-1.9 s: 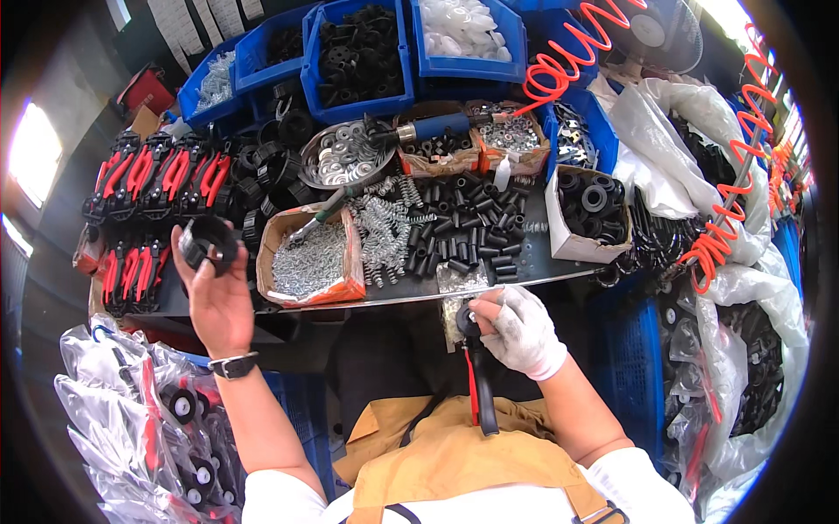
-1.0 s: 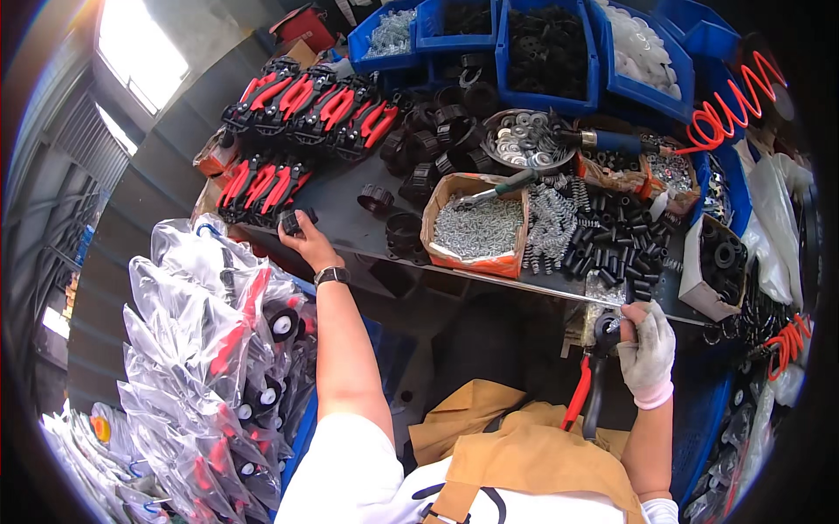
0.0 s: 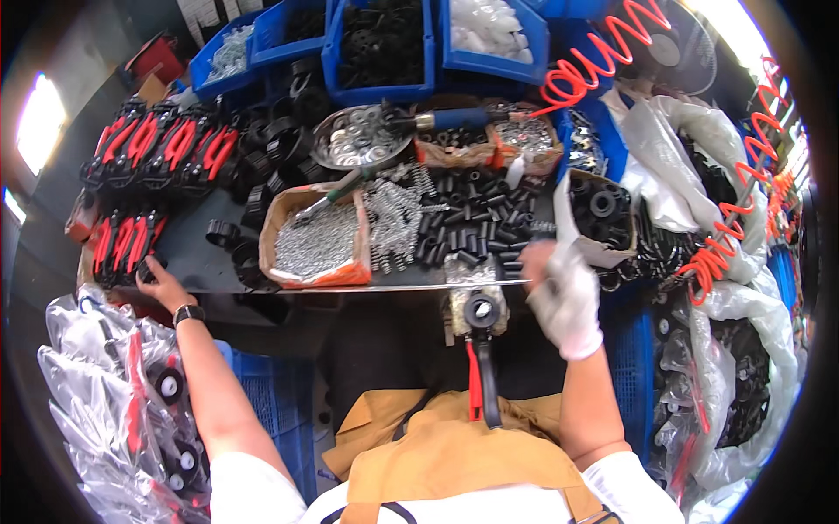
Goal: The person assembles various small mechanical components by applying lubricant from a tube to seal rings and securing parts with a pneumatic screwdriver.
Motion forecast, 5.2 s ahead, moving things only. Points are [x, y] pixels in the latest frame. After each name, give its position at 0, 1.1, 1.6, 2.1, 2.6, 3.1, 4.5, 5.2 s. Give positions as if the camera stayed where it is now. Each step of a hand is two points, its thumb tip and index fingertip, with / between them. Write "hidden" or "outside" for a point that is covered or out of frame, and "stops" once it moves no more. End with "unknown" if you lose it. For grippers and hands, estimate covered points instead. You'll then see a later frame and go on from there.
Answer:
black round plastic housing: [148, 269] hidden hidden hidden hidden hidden hidden [402, 288]
left hand: [149, 257]/[142, 269] [281, 269]/[275, 268] [262, 307]/[259, 302] [358, 428]/[346, 421] [368, 413]/[359, 413] [365, 418]/[349, 414] [259, 280]/[255, 255] [416, 310]/[392, 255]
right hand: [531, 275]/[535, 264] [642, 242]/[646, 218] [495, 342]/[500, 296] [548, 327]/[540, 271] [536, 337]/[559, 279] [529, 329]/[550, 272] [537, 346]/[541, 303] [532, 299]/[534, 280]

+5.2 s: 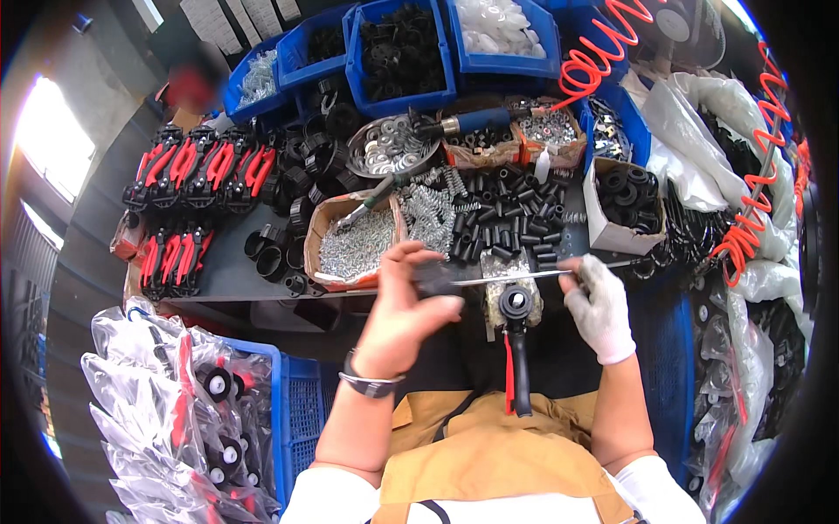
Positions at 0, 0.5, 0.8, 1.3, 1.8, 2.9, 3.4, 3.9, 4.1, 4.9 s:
black round plastic housing: [437, 280] [484, 282] [519, 297] stops
small white lubricant bottle: [543, 165] [547, 165] [546, 156] [551, 198] [559, 228] [549, 282] [551, 285] [551, 289] [548, 292] [549, 297]
black plastic spool insert: hidden hidden hidden hidden [382, 60] [518, 311] [524, 310] [524, 313] [523, 313] [516, 308]
left hand: [451, 301]/[428, 252] [480, 291]/[469, 238] [529, 324]/[507, 304] [371, 82]/[368, 75] [380, 64]/[373, 61] [522, 333]/[508, 291] [519, 334]/[514, 297] [519, 336]/[514, 299] [520, 338]/[516, 303] [521, 337]/[502, 289]
right hand: [565, 290]/[566, 270] [538, 168]/[556, 166] [537, 164]/[553, 153] [542, 215]/[543, 206] [549, 247]/[551, 237] [562, 286]/[553, 274] [566, 291]/[559, 285] [565, 295]/[558, 290] [563, 297]/[556, 291] [564, 301]/[558, 297]

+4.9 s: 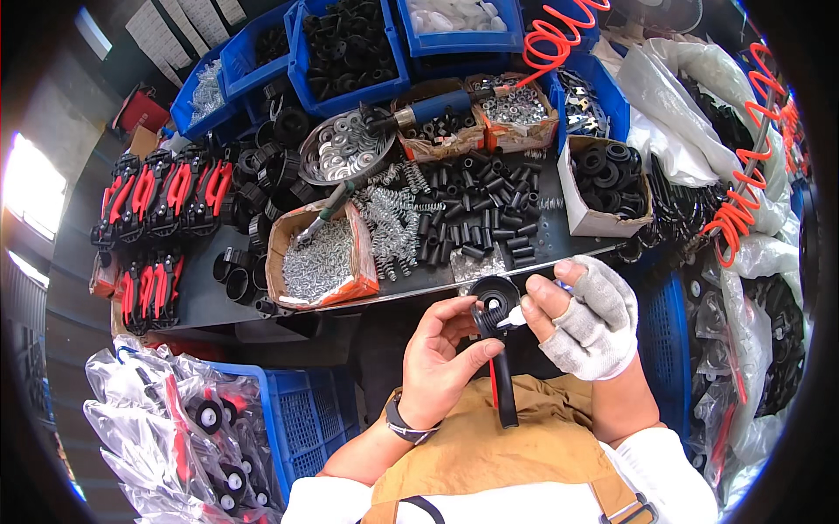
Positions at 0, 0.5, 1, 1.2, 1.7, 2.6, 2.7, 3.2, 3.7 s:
small white lubricant bottle: [522, 312] [527, 221] [518, 136] [514, 141] [513, 143] stops
black plastic spool insert: [489, 318] [481, 312] [494, 308] [499, 307] [510, 304] hidden hidden hidden hidden
blue pneumatic screwdriver: [433, 109] [433, 109] [433, 109] [433, 109] [452, 109] [587, 294] [586, 297] [588, 317] [580, 294]
left hand: [497, 349]/[473, 297] [485, 338]/[462, 291] [501, 324]/[505, 286] [502, 308]/[503, 285] [520, 321]/[505, 284] [523, 331]/[494, 279] [531, 327]/[477, 281] [534, 318]/[479, 295] [535, 314]/[478, 295]
right hand: [541, 311]/[533, 311] [525, 243]/[536, 210] [511, 152]/[529, 132] [510, 158]/[524, 137] [444, 125]/[433, 100] [573, 323]/[564, 282] [566, 326]/[560, 284] [573, 335]/[575, 300] [571, 311]/[570, 281]

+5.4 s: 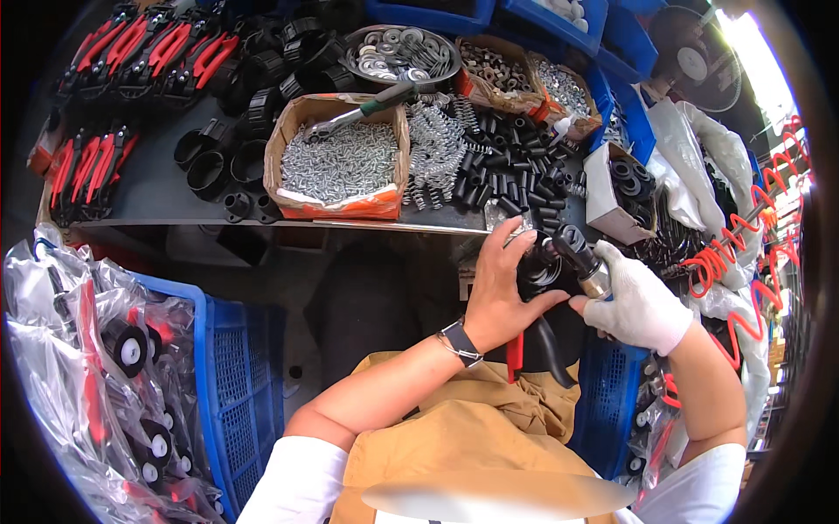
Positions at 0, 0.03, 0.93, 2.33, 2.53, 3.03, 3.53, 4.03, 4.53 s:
blue pneumatic screwdriver: [606, 291] [607, 290] [506, 64] [519, 57] stops
left hand: [554, 289]/[528, 232] [554, 291]/[526, 230] [553, 279]/[554, 233] [576, 30]/[575, 6] outside outside outside [372, 58]/[379, 52] [359, 59]/[362, 52]
right hand: [578, 308]/[590, 264] [579, 306]/[589, 262] [480, 85]/[468, 51] [589, 114]/[588, 111] [550, 101]/[548, 102] [556, 270]/[564, 257] [554, 272]/[551, 261] [547, 292]/[563, 241] [585, 247]/[563, 246]

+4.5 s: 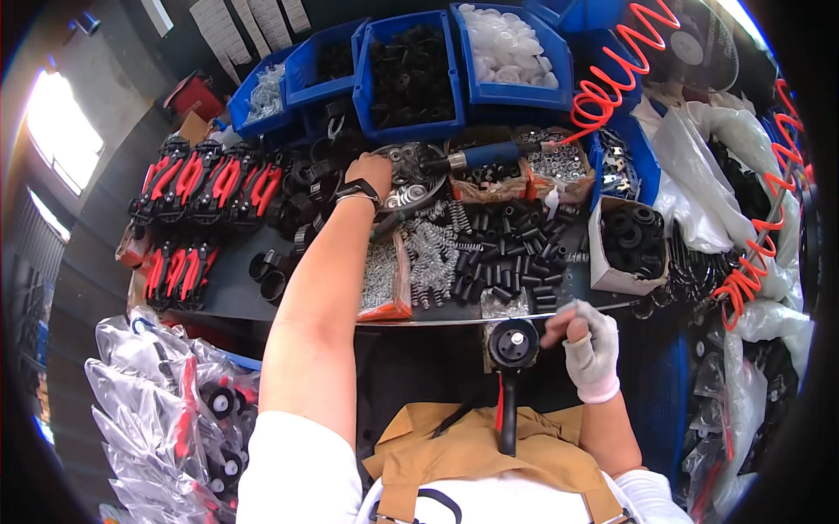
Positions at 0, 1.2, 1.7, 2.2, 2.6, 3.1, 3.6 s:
white plastic cap: hidden hidden [412, 231] [484, 317] [497, 335] [533, 340] [516, 342]
silver metal washer: hidden hidden [450, 220] [522, 327] [520, 342] hidden hidden
left hand: [382, 177]/[385, 169] [375, 163]/[375, 160] [438, 224]/[433, 219] [511, 322]/[503, 330] [509, 335]/[496, 329] [544, 370]/[542, 329] [532, 367]/[510, 310]

